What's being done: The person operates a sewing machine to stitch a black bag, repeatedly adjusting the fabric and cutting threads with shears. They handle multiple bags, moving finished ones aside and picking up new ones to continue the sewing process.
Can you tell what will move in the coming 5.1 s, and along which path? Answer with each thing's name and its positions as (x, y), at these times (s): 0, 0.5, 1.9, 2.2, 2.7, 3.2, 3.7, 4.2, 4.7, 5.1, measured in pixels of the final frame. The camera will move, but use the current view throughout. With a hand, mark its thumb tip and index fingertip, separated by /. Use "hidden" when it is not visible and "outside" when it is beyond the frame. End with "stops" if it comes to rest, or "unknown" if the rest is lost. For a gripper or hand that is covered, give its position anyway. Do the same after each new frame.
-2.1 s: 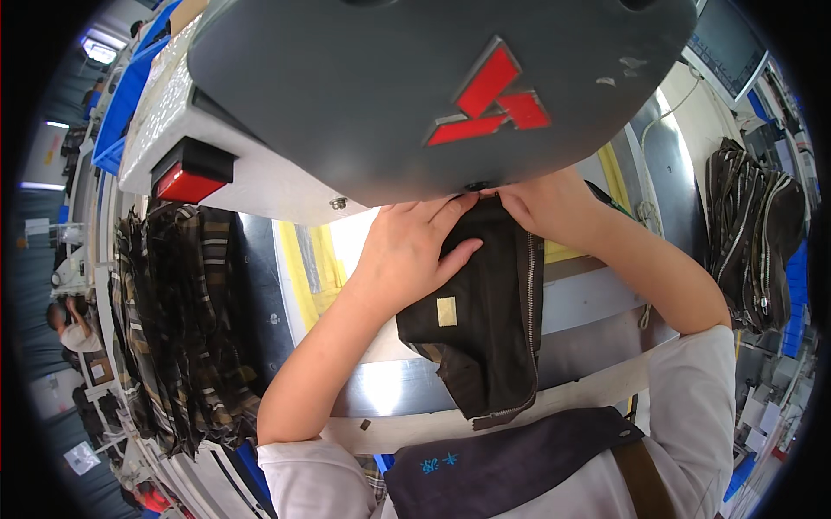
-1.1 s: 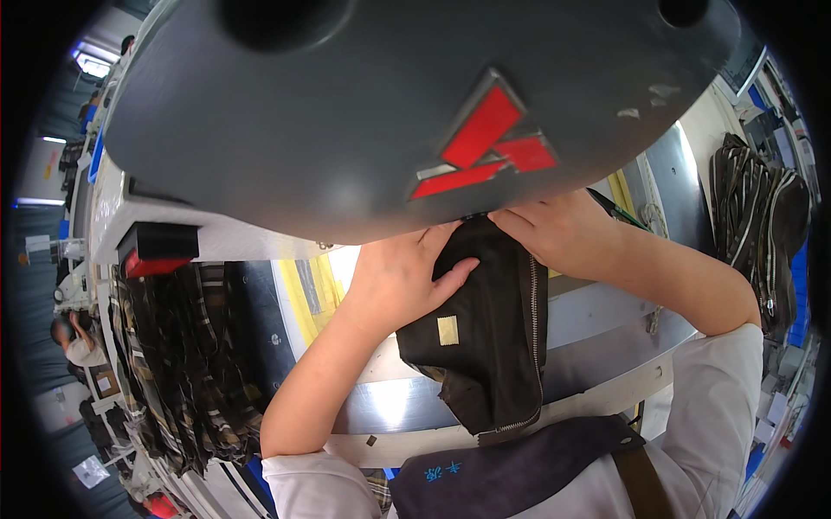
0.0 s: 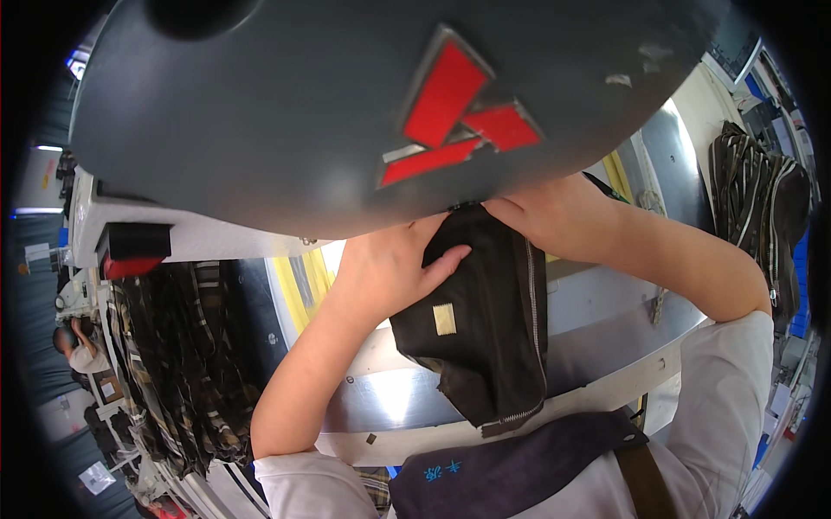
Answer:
black zippered bag: (483, 319) (479, 310) (486, 319) (483, 313) (483, 309) (460, 322) (472, 368) (473, 375) (471, 378) (475, 373)
green thread shears: (610, 193) (610, 193) (610, 193) (610, 193) (610, 193) (610, 193) (610, 193) (561, 236) (495, 245) (569, 189)
left hand: (456, 248)/(448, 203) (452, 241)/(441, 200) (460, 251)/(456, 204) (453, 237)/(445, 195) (458, 239)/(443, 195) (431, 230)/(418, 201) (460, 306)/(464, 283) (468, 321)/(475, 292) (469, 322)/(478, 301) (466, 293)/(468, 292)
right hand: (511, 217)/(492, 194) (507, 205)/(497, 189) (515, 220)/(493, 195) (513, 209)/(497, 189) (509, 209)/(494, 186) (488, 225)/(472, 200) (572, 270)/(572, 239) (561, 241)/(570, 216) (507, 252)/(520, 234) (552, 218)/(562, 203)

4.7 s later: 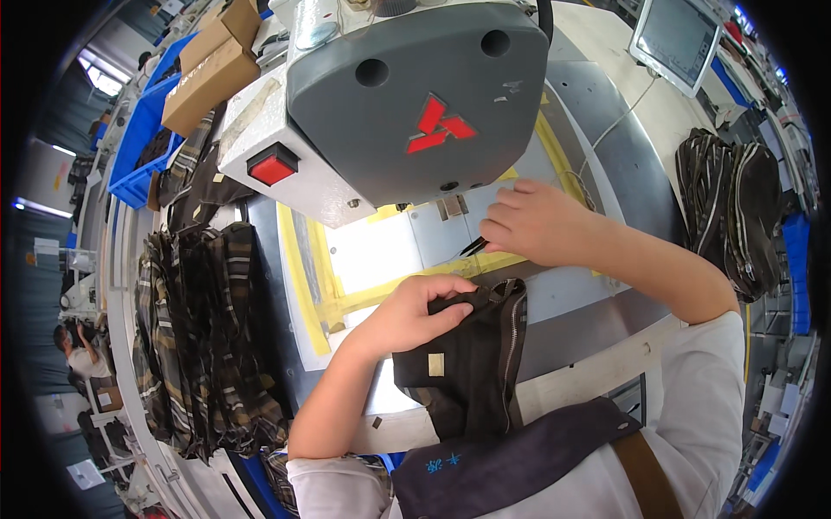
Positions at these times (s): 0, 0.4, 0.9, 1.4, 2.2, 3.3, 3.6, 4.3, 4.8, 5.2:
black zippered bag: (467, 359) (470, 352) (468, 350) (469, 351) (469, 355) (478, 369) (428, 313) (498, 324) (510, 315) (508, 316)
green thread shears: (483, 243) (539, 195) (561, 192) stops
left hand: (464, 309)/(472, 294) (461, 282)/(463, 284) (458, 283)/(458, 277) (465, 287)/(456, 288) (459, 295)/(456, 291) (471, 317)/(467, 327) (360, 255)/(338, 256) (450, 283)/(442, 262) (439, 240)/(430, 233) (444, 252)/(439, 239)
right hand: (493, 250)/(503, 235) (527, 218)/(535, 207) (492, 276)/(494, 270) (487, 284)/(495, 278) (503, 296)/(500, 282) (502, 304)/(497, 287) (471, 335)/(457, 306) (483, 233)/(479, 219) (481, 240)/(485, 226) (473, 239)/(474, 248)

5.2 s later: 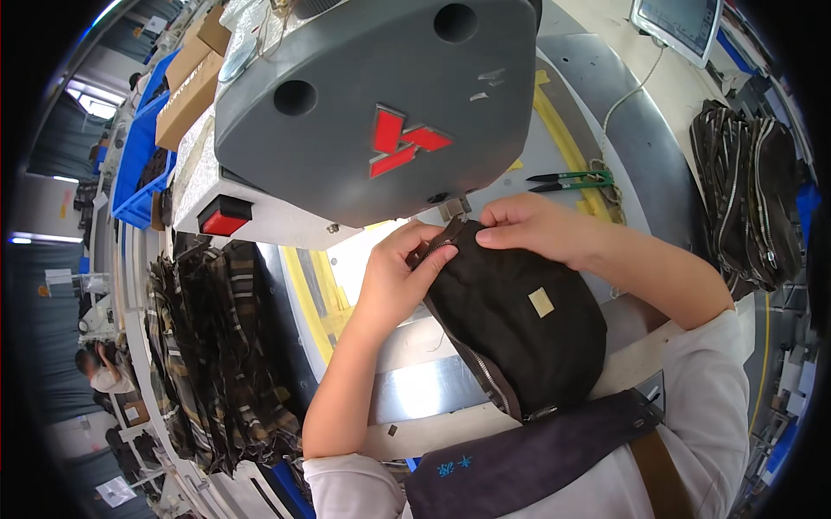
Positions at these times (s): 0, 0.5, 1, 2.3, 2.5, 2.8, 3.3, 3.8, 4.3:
black zippered bag: (519, 318) (514, 321) (522, 332) (516, 340) (516, 342) (518, 337) (522, 334) (526, 338) (533, 342)
left hand: (448, 253)/(442, 239) (437, 252)/(447, 238) (451, 257)/(452, 247) (452, 255)/(448, 256) (451, 253)/(446, 252) (461, 265)/(459, 255) (461, 261)/(457, 249) (468, 271)/(472, 265) (480, 280)/(485, 279)
right hand: (477, 239)/(480, 247) (477, 230)/(480, 226) (476, 248)/(476, 241) (487, 268)/(483, 258) (489, 273)/(483, 264) (497, 260)/(488, 252) (490, 255)/(487, 249) (500, 259)/(487, 239) (475, 240)/(483, 235)

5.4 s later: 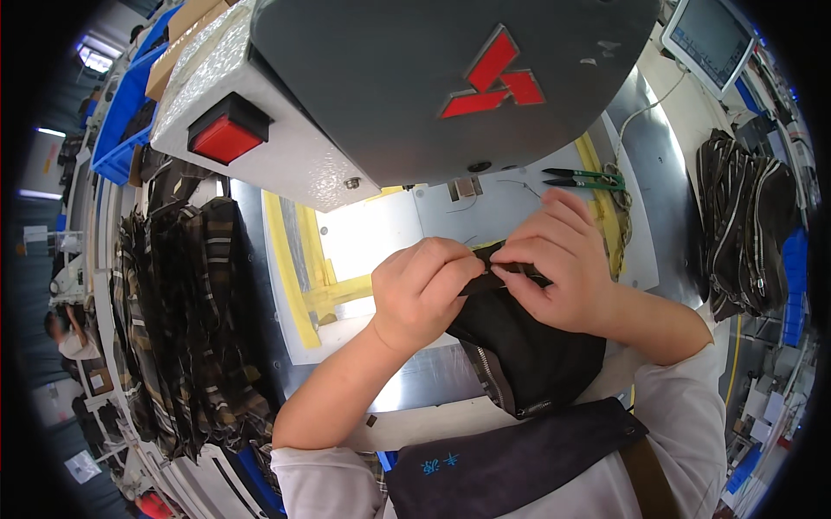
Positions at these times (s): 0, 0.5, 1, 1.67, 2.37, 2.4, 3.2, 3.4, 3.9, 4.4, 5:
left hand: (467, 271)/(471, 267) (476, 278)/(485, 270) (470, 269)/(472, 260) (475, 253)/(464, 250) (465, 242)/(463, 238) (463, 243)/(461, 239) (471, 254)/(464, 242) (476, 267)/(470, 258) (474, 270)/(477, 251) (476, 264)/(462, 260) (463, 258)/(464, 245)
right hand: (506, 268)/(507, 257) (496, 262)/(508, 255) (496, 267)/(504, 259) (495, 253)/(493, 234) (498, 245)/(495, 233) (499, 246)/(497, 235) (494, 252)/(494, 238) (505, 281)/(504, 274) (506, 279)/(507, 273) (486, 249)/(491, 239) (497, 259)/(489, 249)

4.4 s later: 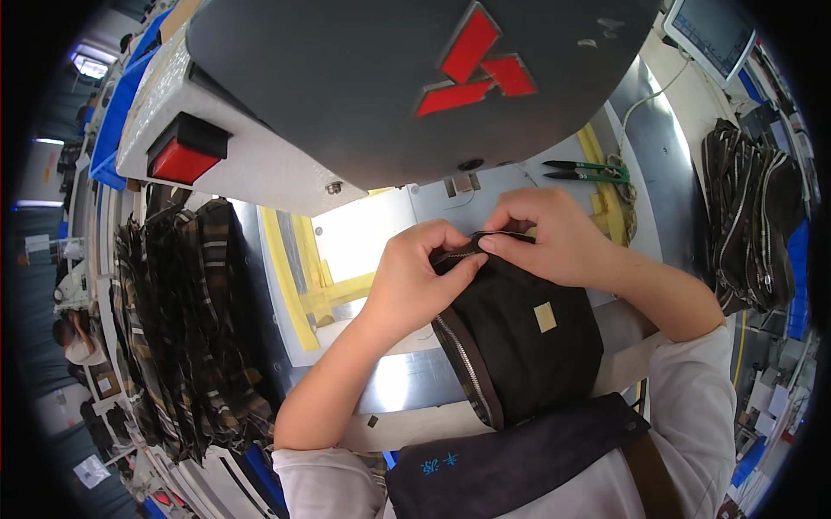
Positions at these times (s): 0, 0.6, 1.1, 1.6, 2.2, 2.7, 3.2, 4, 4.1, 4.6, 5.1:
black zippered bag: (518, 332) (520, 334) (515, 335) (513, 333) (505, 314) (508, 292) (502, 292) (507, 301) stops
left hand: (474, 262)/(460, 257) (461, 256)/(462, 243) (474, 262)/(461, 257) (465, 244)/(461, 251) (438, 206)/(429, 206) (440, 179)/(428, 176) (433, 173)/(426, 171) (427, 204)/(443, 190) (427, 210)/(446, 193) (423, 220)/(452, 193) (433, 213)/(456, 191)
right hand: (484, 247)/(490, 235) (496, 257)/(487, 247) (484, 247)/(491, 237) (477, 239)/(485, 235) (475, 201)/(485, 198) (475, 170)/(477, 168) (470, 165)/(470, 165) (476, 172)/(480, 175) (475, 170)/(479, 174) (473, 169)/(479, 173) (469, 158)/(475, 152)

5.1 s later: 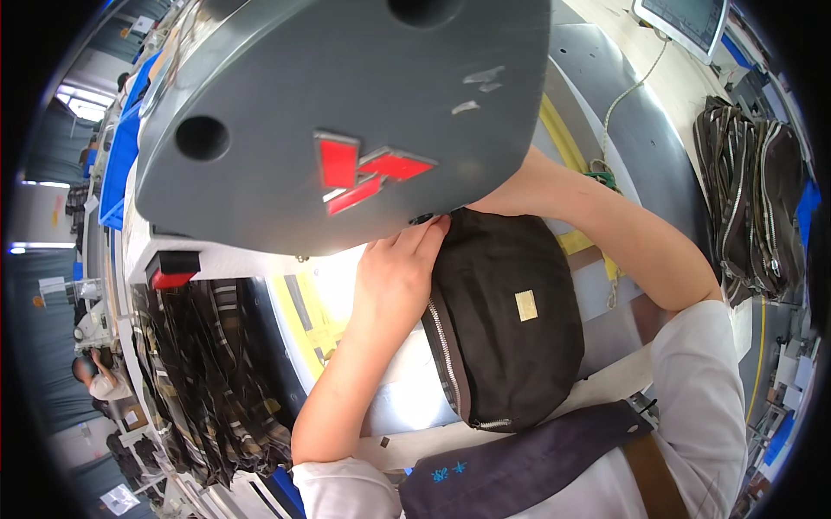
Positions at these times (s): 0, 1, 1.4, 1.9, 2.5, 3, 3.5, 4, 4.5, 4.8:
left hand: (421, 244)/(439, 221) (456, 250)/(452, 213) (457, 251)/(450, 214) (450, 261)/(459, 226) (439, 263)/(442, 223) (438, 264)/(448, 226) (438, 265)/(438, 221) stops
right hand: (451, 184)/(457, 177) (448, 194)/(455, 176) (478, 210)/(474, 202) (487, 227)/(479, 213) (485, 228)/(479, 215) (482, 231)/(478, 220) (484, 231)/(480, 216) (492, 233)/(484, 219) stops

